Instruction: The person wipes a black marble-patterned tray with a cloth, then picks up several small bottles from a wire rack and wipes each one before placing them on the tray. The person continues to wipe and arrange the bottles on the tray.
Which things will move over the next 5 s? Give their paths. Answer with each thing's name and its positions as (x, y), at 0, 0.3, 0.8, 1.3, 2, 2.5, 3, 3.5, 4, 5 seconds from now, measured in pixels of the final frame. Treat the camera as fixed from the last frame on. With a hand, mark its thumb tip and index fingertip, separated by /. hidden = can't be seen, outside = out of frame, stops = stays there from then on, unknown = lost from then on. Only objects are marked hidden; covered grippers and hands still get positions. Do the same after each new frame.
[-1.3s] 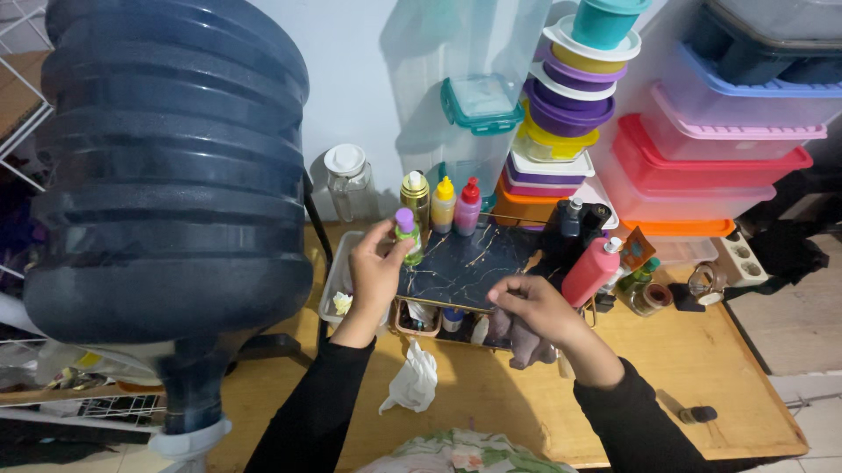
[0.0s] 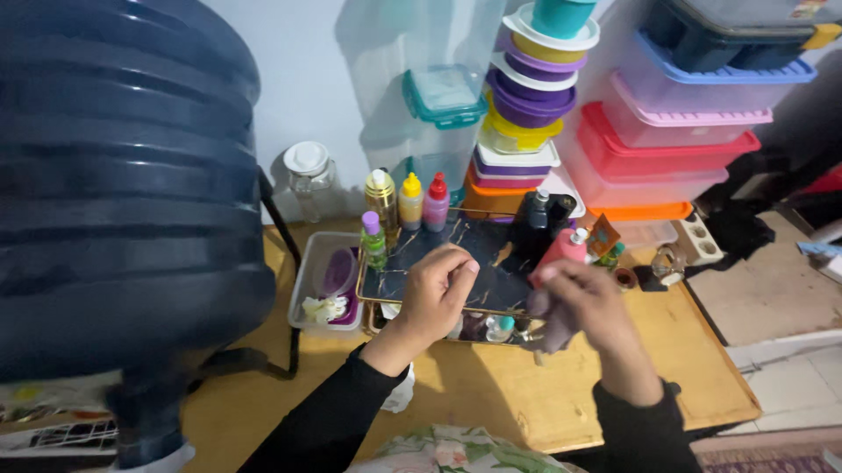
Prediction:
grey-mauve cloth: (553, 322) (633, 317) (633, 297) (634, 277) (557, 283) (518, 214) (528, 257) (490, 261) (483, 253) (496, 308)
clear spray bottle with white label: hidden hidden hidden (614, 247) (517, 264) (496, 269) (507, 278) (467, 248) (453, 238) (469, 246)
left hand: (473, 262)/(470, 268) (489, 273)/(486, 277) (486, 275)/(480, 280) (490, 272)/(486, 279) (493, 240)/(533, 257) (480, 256)/(501, 246) (496, 269)/(508, 265) (451, 248)/(464, 233) (434, 245)/(457, 221) (444, 249)/(471, 228)
right hand: (555, 275)/(544, 284) (641, 259)/(632, 260) (573, 249)/(586, 253) (625, 224)/(651, 227) (544, 216)/(533, 215) (490, 216)/(497, 189) (530, 172)/(514, 201) (500, 217)/(470, 213) (493, 263)/(485, 231) (501, 240)/(478, 228)

